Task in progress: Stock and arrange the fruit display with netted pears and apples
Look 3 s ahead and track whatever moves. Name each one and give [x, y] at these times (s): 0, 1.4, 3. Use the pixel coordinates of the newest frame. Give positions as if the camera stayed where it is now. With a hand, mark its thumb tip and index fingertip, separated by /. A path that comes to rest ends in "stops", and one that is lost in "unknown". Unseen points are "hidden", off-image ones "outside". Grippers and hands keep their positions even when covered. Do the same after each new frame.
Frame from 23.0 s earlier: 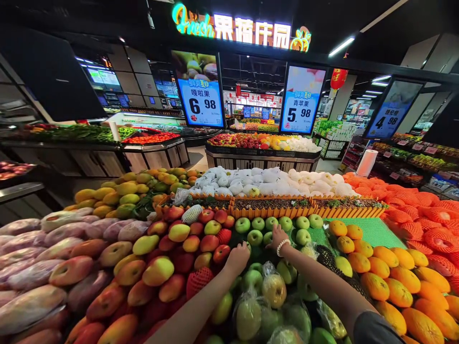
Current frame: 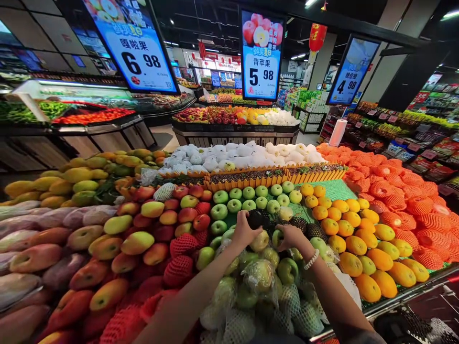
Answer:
green apple: [255, 221] [258, 234] [285, 242]
black foam fruit net: [255, 219] [258, 235] [241, 253]
left hand: [260, 225]/[250, 217] [264, 244]/[256, 226] [217, 247]/[216, 242]
right hand: [279, 252]/[274, 229] [278, 223]/[279, 216] [291, 243]/[281, 243]

